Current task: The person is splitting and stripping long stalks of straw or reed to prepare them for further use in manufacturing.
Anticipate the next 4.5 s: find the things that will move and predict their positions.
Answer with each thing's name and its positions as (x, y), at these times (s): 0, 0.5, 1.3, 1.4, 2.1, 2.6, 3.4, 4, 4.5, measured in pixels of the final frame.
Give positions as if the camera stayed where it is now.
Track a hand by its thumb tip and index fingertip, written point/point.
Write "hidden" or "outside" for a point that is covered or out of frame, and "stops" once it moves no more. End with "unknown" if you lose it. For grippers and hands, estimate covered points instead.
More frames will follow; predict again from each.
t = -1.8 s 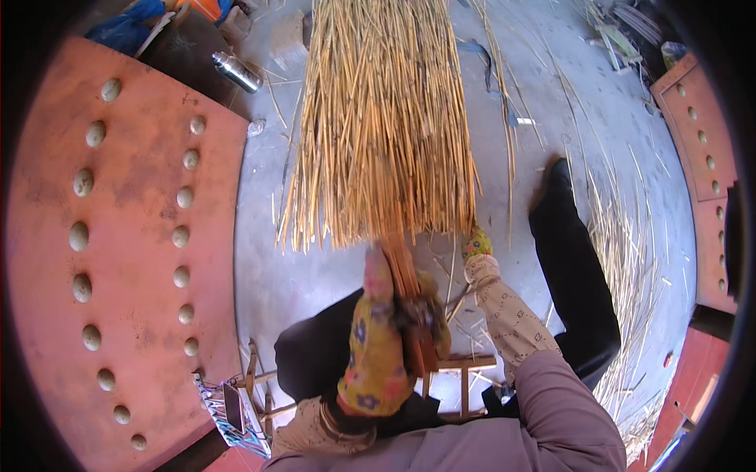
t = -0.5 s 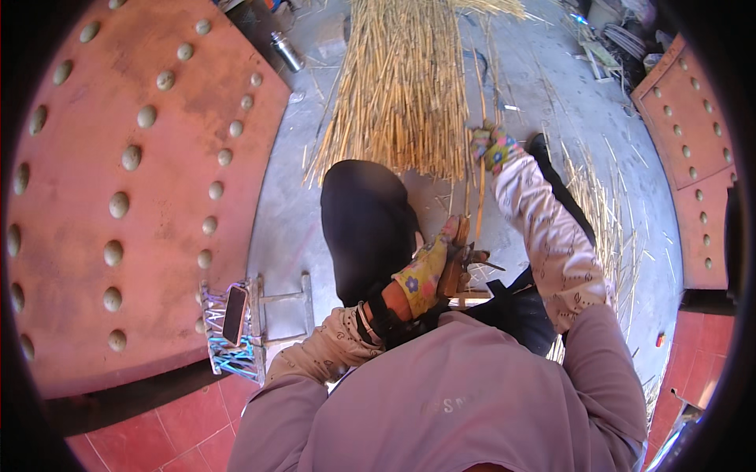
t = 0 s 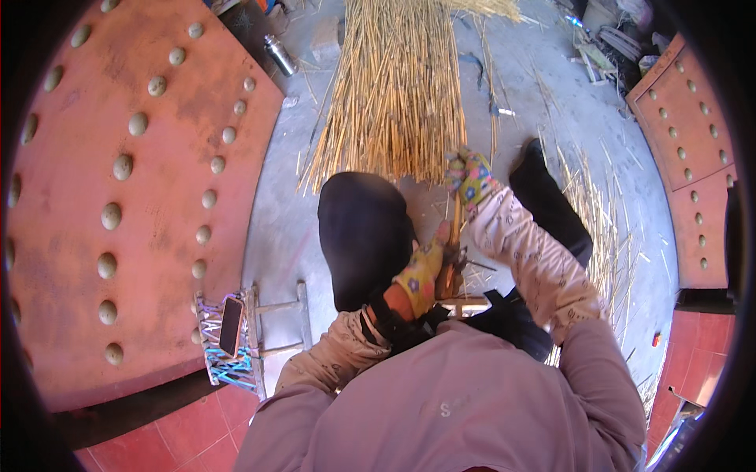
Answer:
wooden reed splitting tool: (450, 260) (470, 286) (512, 174) (520, 175) (550, 179) (499, 160) (522, 196) (519, 168) (388, 106)
long reed stalk: (458, 159) (495, 124) (485, 63) (490, 64) (517, 80) (485, 130) (519, 181) (530, 205) hidden
left hand: (451, 226)/(460, 251) (470, 248)/(474, 277) (497, 146)/(508, 168) (504, 146)/(514, 168) (536, 149)/(544, 171) (485, 152)/(496, 163) (503, 167)/(516, 181) (501, 137)/(513, 154) (354, 81)/(379, 91)
right hand: (468, 141)/(455, 150) (496, 131)/(489, 134) (508, 228)/(496, 236) (516, 228)/(505, 237) (558, 242)/(549, 244) (557, 329)/(545, 335) (546, 270)/(533, 275) (551, 287)/(538, 295) (583, 342)/(576, 341)

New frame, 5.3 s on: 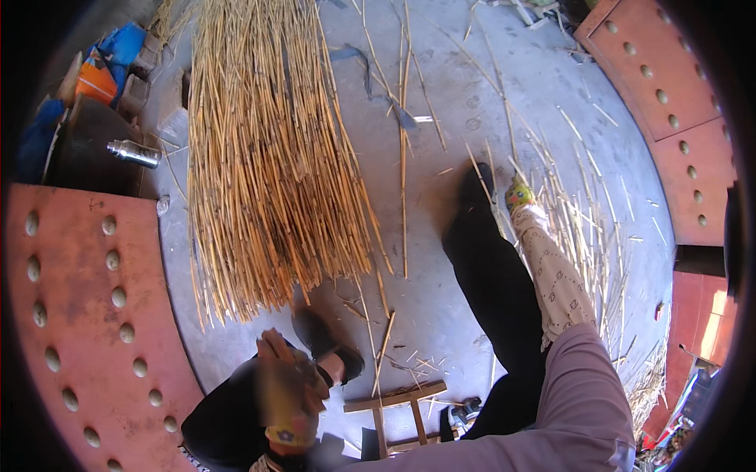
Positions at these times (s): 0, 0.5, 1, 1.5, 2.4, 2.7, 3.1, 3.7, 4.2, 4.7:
wooden reed splitting tool: (295, 368) (349, 376) (408, 460) outside outside (346, 401) (376, 410) (396, 377) (336, 373) (196, 359)
long reed stalk: (509, 124) (550, 145) outside outside hidden hidden hidden hidden hidden outside
left hand: (260, 352)/(293, 346) (310, 351)/(349, 362) (402, 447)/(436, 432) outside outside/(370, 460) (278, 399)/(349, 373) (302, 407)/(379, 387) (327, 371)/(378, 350) (293, 366)/(336, 356) (129, 352)/(171, 346)
right hand: (507, 189)/(513, 185) (494, 175)/(494, 176) (420, 471)/(404, 464) (572, 281)/(559, 301) (413, 468)/(397, 459) (498, 461)/(492, 455) outside (479, 454)/(475, 438) (484, 464)/(478, 453) (542, 436)/(534, 434)

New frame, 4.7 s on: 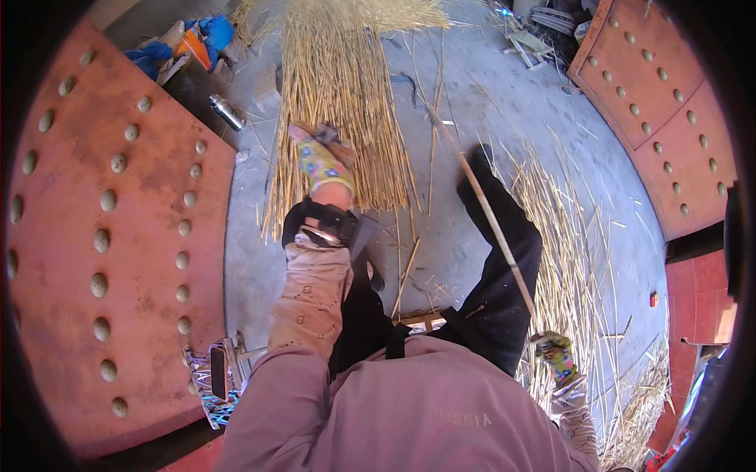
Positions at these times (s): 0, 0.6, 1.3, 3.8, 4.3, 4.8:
wooden reed splitting tool: (334, 142) (351, 173) (358, 189) (425, 165) (470, 184) (438, 191)
long reed stalk: hidden hidden (401, 125) (405, 148) (431, 138) (427, 186)
left hand: (293, 127)/(323, 132) (343, 164)/(351, 172) (335, 163)/(368, 185) (403, 151)/(421, 161) (442, 163)/(462, 176) (412, 178)/(432, 188)
right hand: (549, 340)/(541, 339) (440, 192)/(437, 188) (419, 190)/(413, 187) (508, 305)/(503, 317) (498, 233)/(492, 233) (515, 316)/(502, 322)

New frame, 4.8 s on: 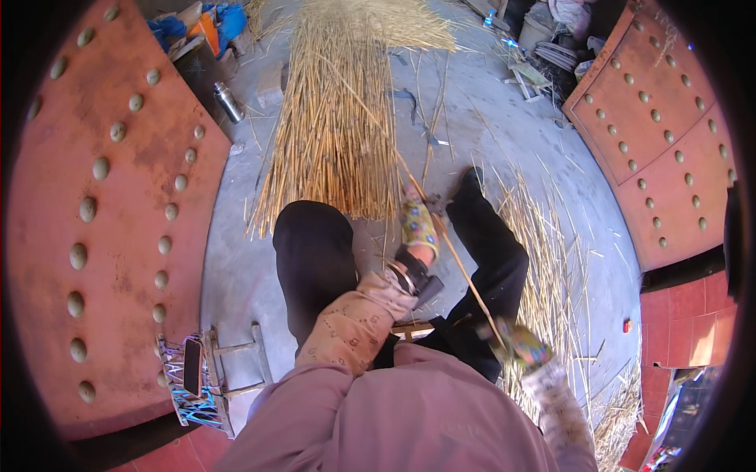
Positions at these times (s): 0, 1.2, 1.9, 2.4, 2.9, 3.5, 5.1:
wooden reed splitting tool: (433, 206) (453, 221) (483, 248) (363, 153) (375, 185) (397, 208) (415, 248)
long reed stalk: (425, 201) (467, 256) (477, 230) (518, 233) hidden hidden hidden
left hand: (411, 192)/(428, 203) (429, 199)/(448, 210) (461, 215)/(476, 229) (333, 134)/(354, 141) (360, 187)/(367, 185) (383, 180)/(400, 207) (397, 205)/(416, 235)
right hand: (499, 328)/(485, 335) (502, 361)/(492, 364) (505, 305)/(492, 305) (554, 330)/(557, 320) (403, 246)/(405, 244) (426, 237)/(414, 234) (417, 158)/(407, 158)

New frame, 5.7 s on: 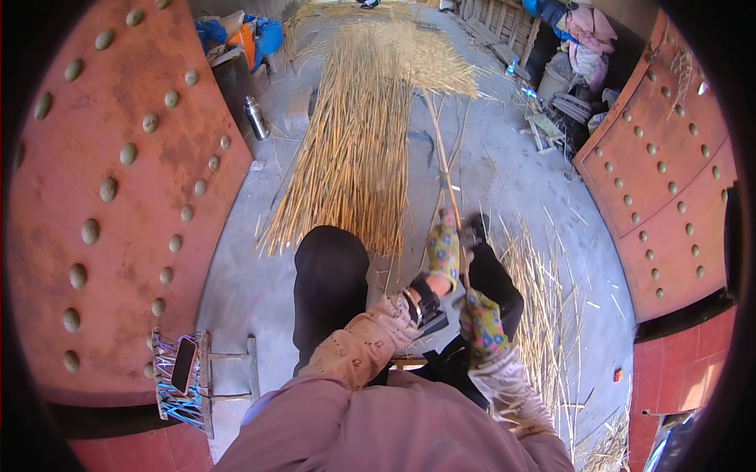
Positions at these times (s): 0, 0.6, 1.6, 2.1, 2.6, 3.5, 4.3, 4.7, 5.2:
wooden reed splitting tool: (464, 240) (451, 245) (417, 248) (421, 241) (433, 234) (341, 217) (395, 266) (421, 314) (397, 308)
long reed stalk: (446, 171) (434, 201) (421, 260) (444, 300) (450, 286) hidden hidden hidden hidden
long reed stalk: hidden hidden hidden hidden hidden hidden (416, 207) (436, 218) (415, 216)
left hand: (438, 208)/(452, 225) (428, 218)/(443, 232) (400, 228)/(411, 236) (410, 225)/(421, 239) (433, 213)/(437, 227) (322, 195)/(341, 209) (384, 242)/(396, 268) (413, 284)/(429, 312) (392, 270)/(405, 298)
right hand: (469, 302)/(461, 311) (472, 292)/(459, 305) (487, 402)/(479, 407) (497, 413)/(488, 419) (487, 351)/(477, 358) (416, 270)/(417, 263) (419, 270)/(410, 267) (433, 219)/(427, 224) (424, 196)/(417, 205)

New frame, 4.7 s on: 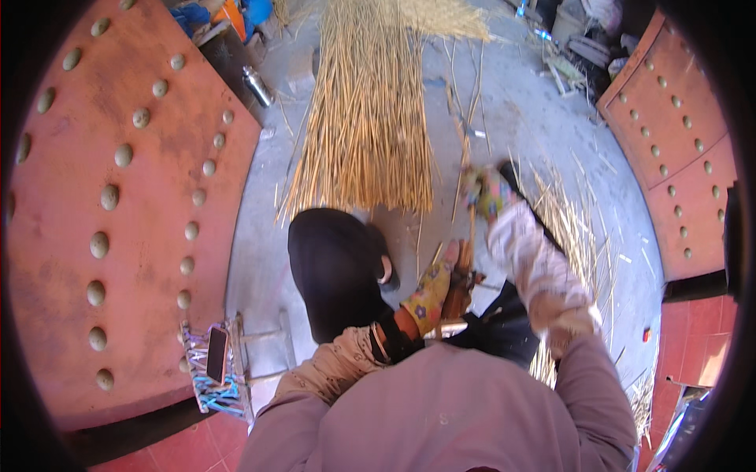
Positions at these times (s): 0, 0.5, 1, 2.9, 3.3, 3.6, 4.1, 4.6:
wooden reed splitting tool: (462, 278) (437, 274) (454, 229) (435, 177) (487, 222) (432, 190) (454, 189) (412, 140)
long reed stalk: (469, 171) (447, 171) (456, 143) (417, 149) (479, 202) (445, 212) (467, 220) (617, 247)
left hand: (451, 246)/(470, 275) (428, 233)/(445, 262) (451, 199)/(459, 227) (413, 153)/(432, 161) (463, 197)/(482, 213) (417, 167)/(436, 180) (462, 170)/(472, 184) (359, 119)/(385, 131)
right hand: (465, 172)/(460, 178) (455, 149)/(449, 159) (460, 129)/(449, 134) (510, 330)/(504, 334) (517, 289)/(501, 289) (519, 346)/(513, 351) (521, 296)/(510, 305) (602, 324)/(603, 321)

